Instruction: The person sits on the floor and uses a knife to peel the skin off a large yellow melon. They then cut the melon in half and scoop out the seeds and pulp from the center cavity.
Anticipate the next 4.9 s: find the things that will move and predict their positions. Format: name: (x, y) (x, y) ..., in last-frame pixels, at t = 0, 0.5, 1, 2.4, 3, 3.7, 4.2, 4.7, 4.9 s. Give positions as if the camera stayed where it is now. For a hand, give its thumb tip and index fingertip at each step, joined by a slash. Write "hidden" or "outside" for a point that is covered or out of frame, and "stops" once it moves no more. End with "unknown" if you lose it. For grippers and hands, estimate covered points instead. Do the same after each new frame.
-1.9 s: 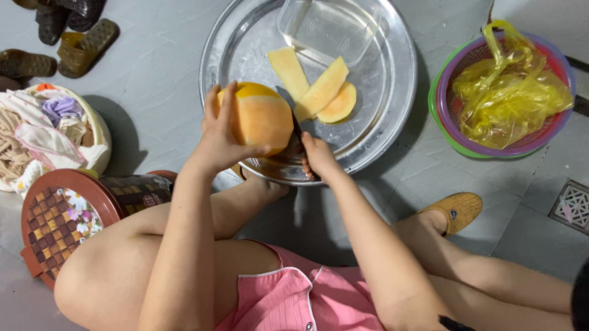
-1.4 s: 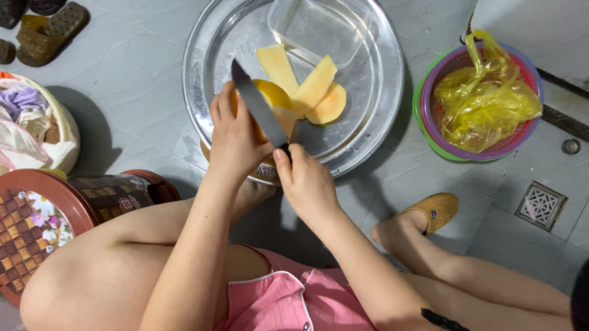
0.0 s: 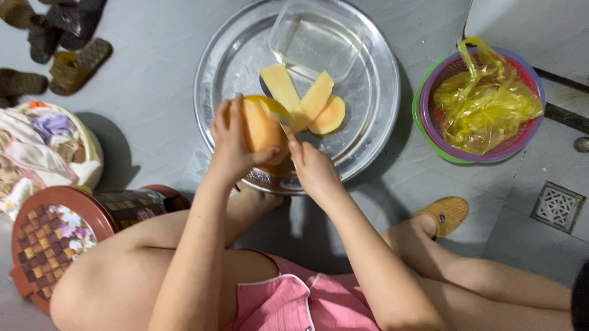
left hand: (273, 153)/(235, 93) (270, 153)/(232, 95) (263, 156)/(226, 98) (281, 155)/(244, 102) (280, 155)/(247, 101) (272, 155)/(238, 105) (271, 155)/(234, 107) (276, 160)/(243, 108) (270, 161)/(240, 106)
right hand: (295, 141)/(297, 157) (302, 146)/(296, 165) (301, 153)/(293, 173) (282, 154)/(295, 165) (295, 146)/(301, 162) (305, 145)/(299, 167) (304, 149)/(299, 170) (301, 150)/(298, 171) (297, 151)/(296, 162)

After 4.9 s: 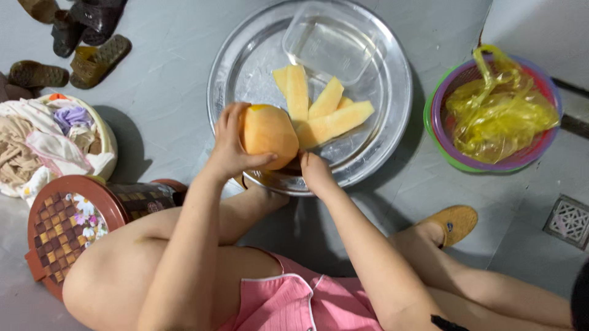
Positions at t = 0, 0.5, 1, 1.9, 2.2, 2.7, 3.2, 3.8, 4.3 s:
left hand: (274, 157)/(246, 102) (250, 147)/(225, 97) (280, 163)/(258, 102) (270, 138)/(248, 95) (269, 138)/(248, 95) (270, 138)/(247, 95) (277, 139)/(256, 95) (273, 137)/(251, 94) (269, 138)/(247, 97)
right hand: (303, 149)/(301, 161) (300, 149)/(301, 150) (313, 140)/(306, 165) (279, 167)/(293, 176) (279, 165)/(294, 176) (283, 152)/(295, 166) (289, 141)/(294, 158) (296, 153)/(298, 168) (298, 150)/(299, 168)

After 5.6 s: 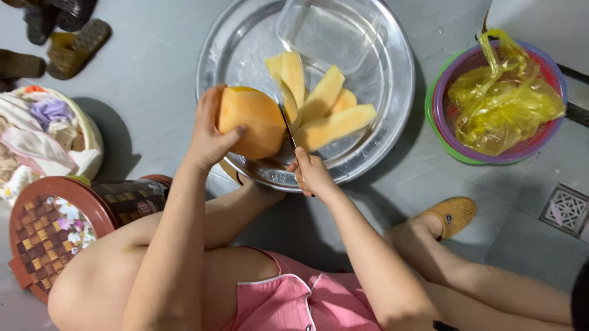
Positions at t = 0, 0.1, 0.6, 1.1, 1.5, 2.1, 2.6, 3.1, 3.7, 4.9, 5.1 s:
left hand: (248, 131)/(226, 91) (249, 132)/(227, 92) (260, 156)/(242, 102) (263, 145)/(245, 103) (265, 143)/(248, 105) (268, 144)/(244, 100) (278, 150)/(254, 103) (270, 140)/(244, 96) (267, 141)/(244, 98) (236, 140)/(222, 107) (235, 144)/(218, 117)
right hand: (300, 147)/(293, 170) (300, 148)/(293, 171) (307, 143)/(303, 164) (279, 166)/(290, 176) (277, 170)/(293, 181) (282, 154)/(293, 169) (292, 149)/(298, 165) (297, 154)/(303, 172) (303, 148)/(304, 169) (297, 156)/(296, 177) (296, 158)/(293, 172)

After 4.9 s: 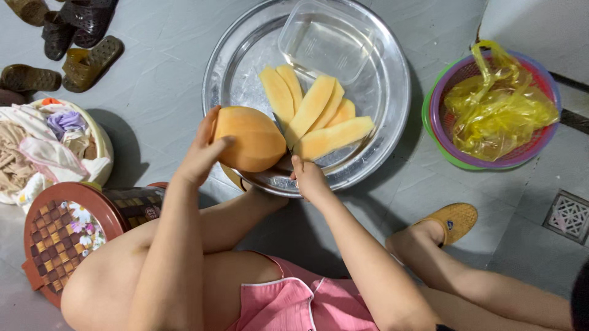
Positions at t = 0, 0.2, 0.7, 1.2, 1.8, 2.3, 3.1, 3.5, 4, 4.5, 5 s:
left hand: (233, 138)/(219, 106) (232, 142)/(215, 116) (250, 152)/(215, 108) (279, 155)/(252, 98) (278, 155)/(255, 108) (273, 151)/(257, 109) (277, 147)/(252, 103) (277, 145)/(254, 100) (278, 148)/(256, 103) (264, 147)/(243, 105) (247, 140)/(227, 103)
right hand: (294, 155)/(293, 176) (293, 157)/(290, 171) (295, 142)/(291, 165) (309, 134)/(302, 149) (284, 176)/(293, 174) (289, 180)/(302, 186) (296, 162)/(302, 174) (303, 158)/(301, 168) (307, 151)/(307, 169) (308, 153)/(301, 173) (304, 160)/(295, 181)

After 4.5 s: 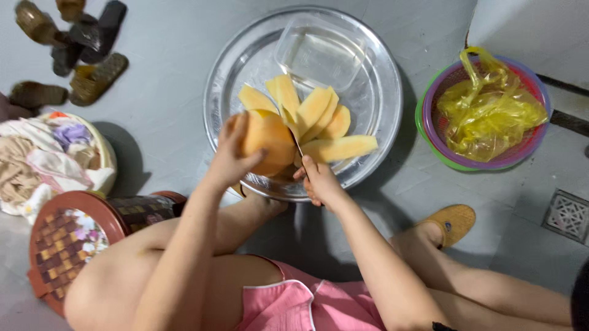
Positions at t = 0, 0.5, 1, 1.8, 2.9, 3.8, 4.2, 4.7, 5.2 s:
left hand: (262, 149)/(242, 110) (246, 143)/(227, 109) (252, 164)/(243, 113) (288, 162)/(264, 112) (282, 160)/(253, 115) (263, 152)/(234, 111) (257, 163)/(233, 120) (254, 184)/(249, 129) (291, 177)/(253, 130)
right hand: (305, 156)/(299, 176) (302, 163)/(294, 183) (310, 152)/(303, 165) (291, 173)/(303, 182) (303, 158)/(309, 170) (307, 159)/(304, 180) (302, 160)/(301, 183) (305, 155)/(300, 169) (311, 145)/(311, 158)

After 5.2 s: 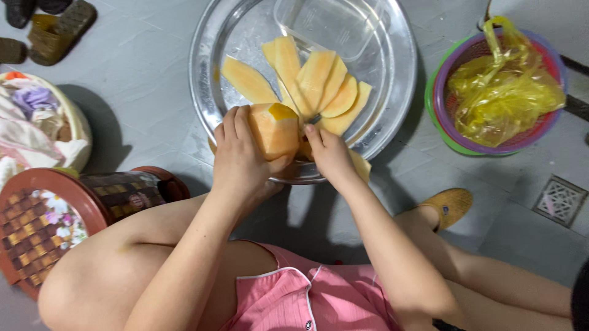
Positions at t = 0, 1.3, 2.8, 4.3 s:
left hand: (285, 160)/(244, 107) (282, 168)/(260, 106) (237, 125)/(210, 124) (257, 153)/(228, 94)
right hand: (307, 125)/(306, 138) (305, 152)/(311, 164) (301, 141)/(289, 157) (289, 124)/(293, 142)

